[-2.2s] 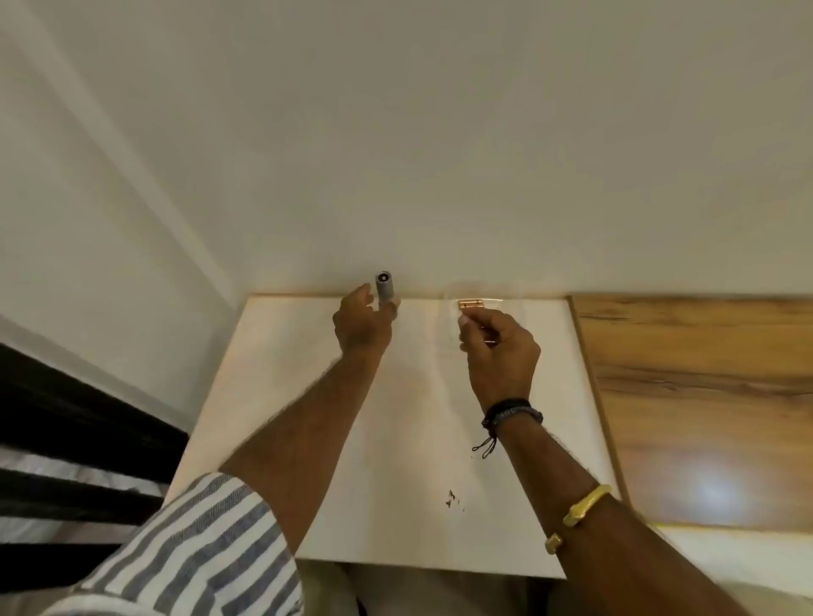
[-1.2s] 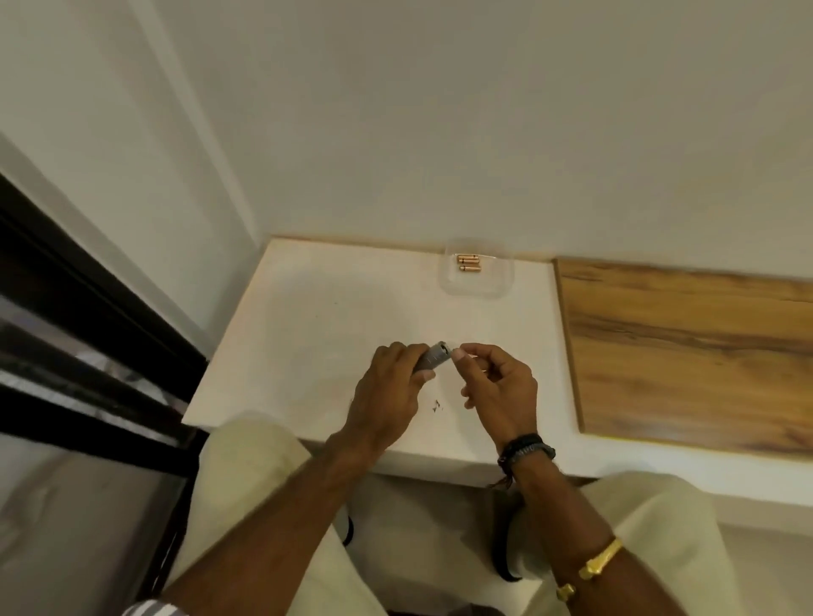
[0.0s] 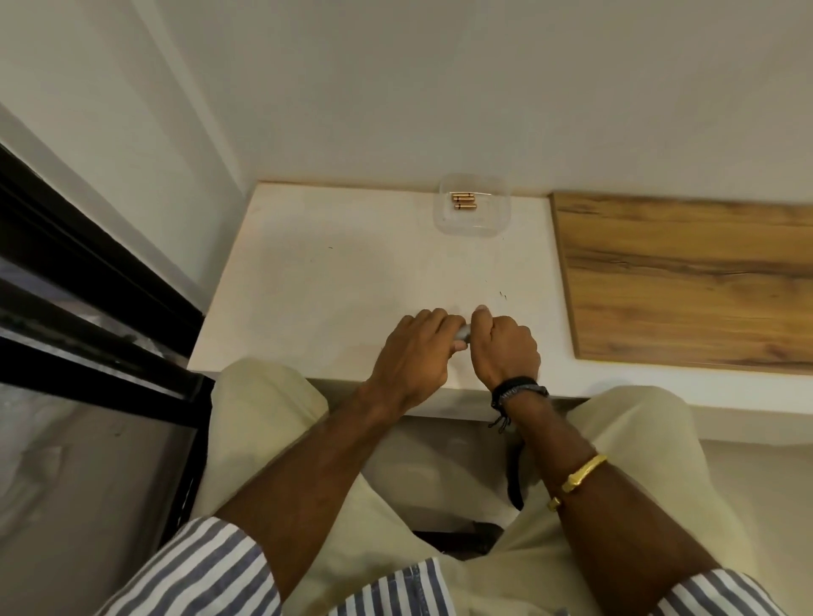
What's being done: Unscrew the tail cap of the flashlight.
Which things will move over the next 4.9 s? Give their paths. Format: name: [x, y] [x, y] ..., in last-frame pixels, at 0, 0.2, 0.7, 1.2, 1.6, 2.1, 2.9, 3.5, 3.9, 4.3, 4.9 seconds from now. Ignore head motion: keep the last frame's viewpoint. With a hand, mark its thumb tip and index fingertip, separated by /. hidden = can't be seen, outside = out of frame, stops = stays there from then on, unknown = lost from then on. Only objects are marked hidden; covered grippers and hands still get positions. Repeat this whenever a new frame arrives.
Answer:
gray flashlight body: [460, 334] [458, 338] [446, 330] [440, 330] [441, 327] [442, 328] [440, 329] stops
left hand: [453, 341]/[457, 329] [461, 335]/[460, 341] [444, 330]/[445, 325] [437, 332]/[439, 319] [437, 331]/[437, 320] [441, 332]/[439, 323] [437, 332]/[437, 321] [436, 336]/[438, 323] stops
right hand: [484, 311]/[478, 342] [487, 314]/[489, 348] [463, 309]/[466, 339] [456, 318]/[459, 307] [460, 327]/[457, 314] [463, 319]/[458, 317] [460, 334]/[453, 314] [453, 333]/[457, 307] [460, 332]/[456, 319] [465, 320]/[460, 332] [463, 323]/[460, 326]

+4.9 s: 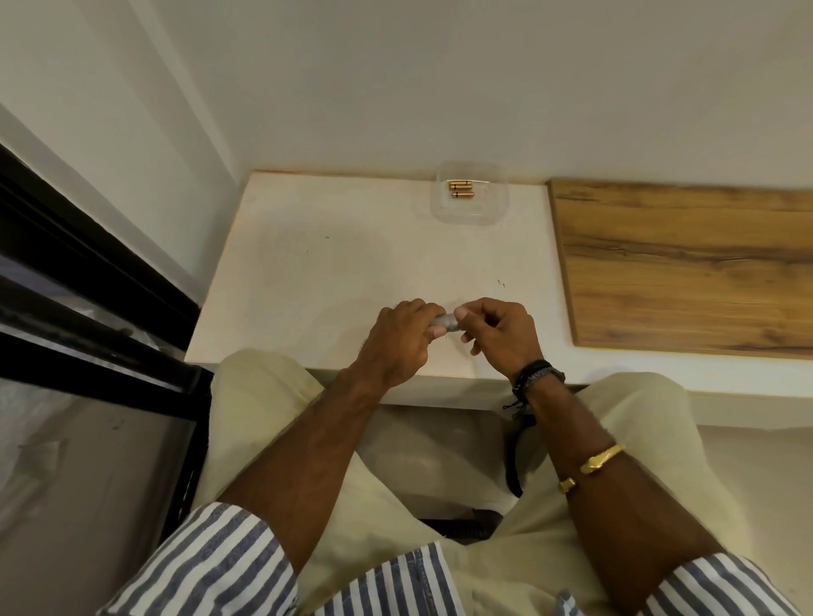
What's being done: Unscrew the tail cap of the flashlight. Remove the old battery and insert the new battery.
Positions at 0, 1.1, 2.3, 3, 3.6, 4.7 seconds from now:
gray flashlight body: [441, 323] [440, 308] [409, 294] stops
gray flashlight tail cap: [456, 320] hidden hidden hidden [497, 307] [497, 307]
black battery holder: hidden hidden [465, 305] [462, 297] [437, 314] [439, 318]
silver and orange battery: hidden hidden [465, 302] [465, 294] [441, 314] [444, 316]
left hand: [437, 326]/[439, 312] [434, 317]/[440, 300] [410, 297]/[405, 280] [406, 282]/[395, 253] [436, 310]/[437, 292] [440, 312]/[436, 301]
right hand: [461, 310]/[458, 314] [487, 296]/[487, 290] [479, 306]/[474, 304] [474, 310]/[472, 300] [455, 331]/[448, 320] [454, 328]/[448, 320]

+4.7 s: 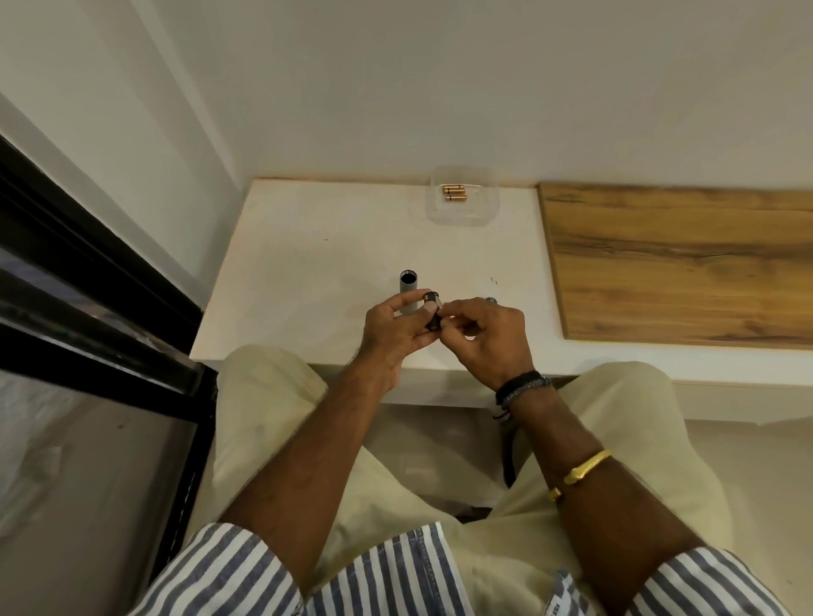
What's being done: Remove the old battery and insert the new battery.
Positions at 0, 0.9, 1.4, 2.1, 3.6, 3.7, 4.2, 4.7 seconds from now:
black battery holder: [433, 311] [454, 316] [450, 319] [443, 305] [458, 315] [460, 316] [453, 314] [446, 314]
silver and orange battery: [438, 309] [495, 299] [496, 302] hidden [493, 295] stops
black and orange battery: hidden hidden hidden [446, 300] hidden hidden [460, 309] [509, 289]
left hand: [434, 305]/[431, 295] [454, 317]/[454, 304] [454, 318]/[452, 307] [441, 306]/[447, 287] [450, 323]/[463, 300] [451, 321]/[462, 299] [452, 311]/[452, 294] [449, 313]/[446, 302]
right hand: [448, 319]/[442, 313] [500, 299]/[501, 296] [506, 309]/[506, 300] [459, 311]/[455, 298] [466, 319]/[466, 304] [469, 322]/[467, 305] [464, 302]/[467, 295] [513, 303]/[519, 295]

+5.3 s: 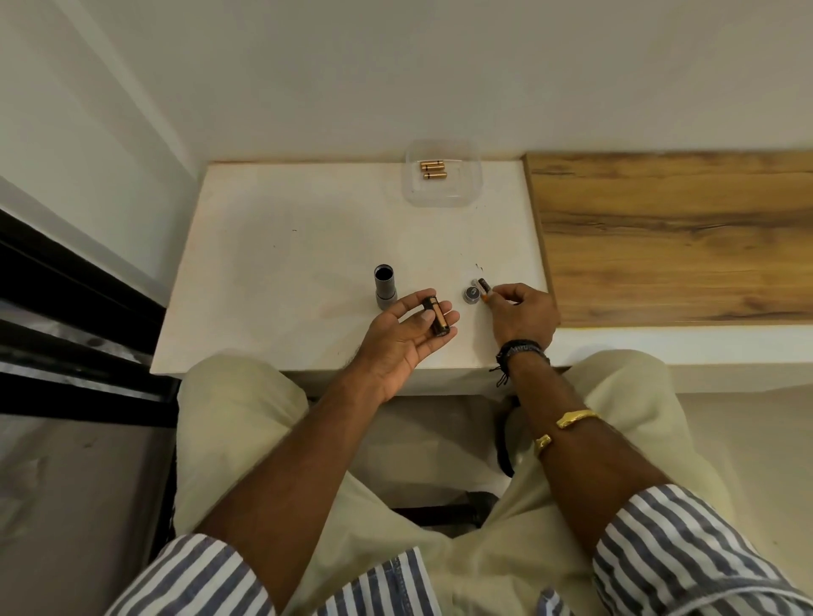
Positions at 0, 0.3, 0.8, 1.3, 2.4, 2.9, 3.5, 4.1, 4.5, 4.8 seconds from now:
black battery holder: [436, 316] [439, 314] [422, 303] [427, 315] [439, 318] [431, 312] [439, 311] [437, 309] [416, 240] [385, 192]
tan copper battery: [438, 314] [440, 314] [425, 304] [432, 317] hidden [439, 309] [501, 282] [494, 288] [492, 284] [490, 281]
left hand: [433, 316]/[436, 297] [435, 315]/[443, 292] [417, 301]/[422, 281] [425, 313]/[430, 291] [435, 318]/[442, 297] [429, 308]/[428, 292] [436, 308]/[436, 293] [433, 306]/[434, 292] [408, 239]/[409, 222] [379, 190]/[379, 178]
right hand: [490, 286]/[492, 288] [492, 287]/[497, 285] [449, 294]/[439, 287] [437, 301]/[437, 293] [451, 317]/[448, 296] [442, 299]/[447, 293] [505, 292]/[509, 285] [495, 289]/[499, 288] [475, 250]/[473, 241] [453, 190]/[450, 183]

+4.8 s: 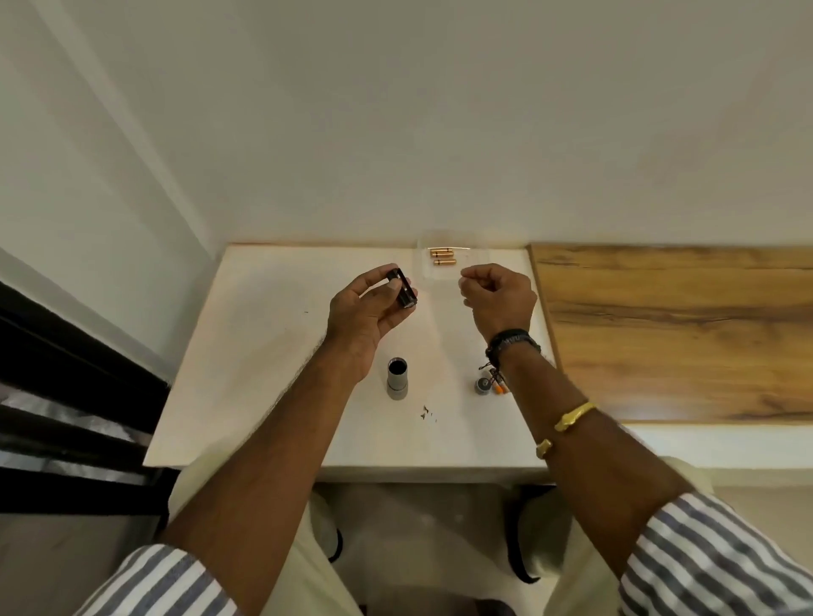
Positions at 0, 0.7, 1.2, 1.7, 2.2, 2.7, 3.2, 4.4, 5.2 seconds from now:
black battery holder: [401, 287] [388, 290] [388, 301] [417, 385] [417, 390] [411, 385] [389, 329] [375, 315] [398, 356]
gold battery: [445, 262] [438, 259] [448, 264] [440, 363] [425, 384] [406, 358] [388, 336] [375, 320] [395, 357]
gold battery: [442, 255] [442, 255] [442, 255] [442, 255] [442, 255] [442, 255] [442, 255] [438, 258] [439, 329]
left hand: [396, 286]/[395, 273] [380, 286]/[382, 275] [378, 298]/[383, 282] [411, 381]/[413, 358] [411, 386]/[412, 362] [405, 380]/[410, 361] [378, 327]/[382, 314] [370, 311]/[374, 303] [387, 353]/[392, 332]
right hand: [466, 283]/[463, 277] [449, 257]/[440, 256] [450, 268]/[448, 256] [442, 369]/[446, 349] [429, 387]/[428, 366] [423, 392]/[420, 371] [447, 312]/[446, 302] [447, 263]/[449, 258] [443, 330]/[447, 311]

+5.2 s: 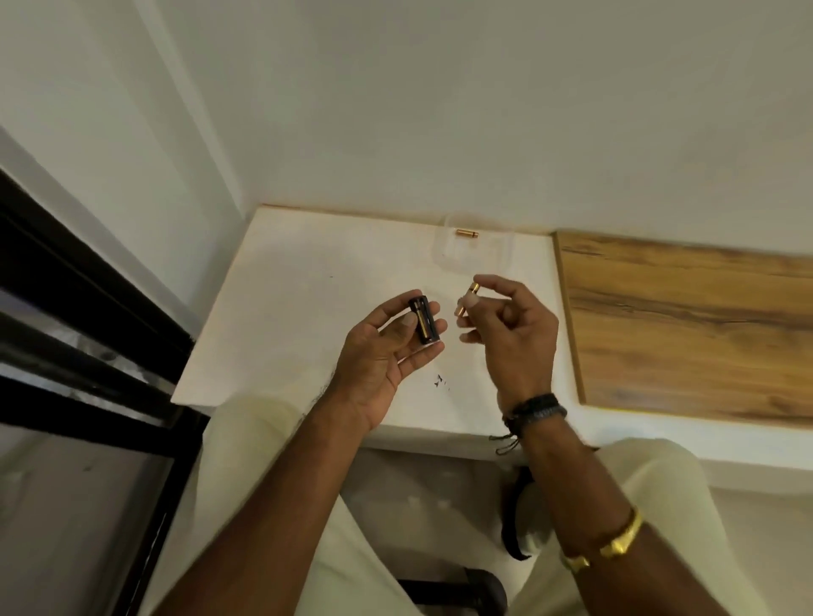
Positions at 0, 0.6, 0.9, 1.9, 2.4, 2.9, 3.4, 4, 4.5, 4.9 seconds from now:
black battery holder: [424, 320] [432, 354] [427, 348] [404, 294] [410, 266] [412, 272] [411, 273] [438, 355] [441, 358] [443, 362]
gold battery: [467, 298] [442, 354] [434, 346] [398, 288] [403, 262] [405, 268] hidden hidden hidden hidden
gold battery: [466, 234] [466, 234] [466, 234] [466, 234] [466, 234] [464, 237] [473, 232] [465, 334] [455, 360] [452, 361]
left hand: [415, 316]/[421, 297] [426, 349]/[429, 332] [422, 345]/[426, 329] [403, 299]/[401, 287] [406, 268]/[403, 255] [407, 273]/[406, 261] [405, 273]/[405, 252] [433, 355]/[439, 326] [437, 359]/[441, 331] [440, 361]/[442, 330]
right hand: [471, 299]/[477, 282] [457, 357]/[457, 348] [445, 363]/[445, 353] [474, 261]/[475, 260] [479, 233]/[473, 225] [480, 236]/[469, 233] [482, 245]/[470, 219] [479, 345]/[486, 327] [465, 352]/[470, 341] [461, 357]/[461, 343]

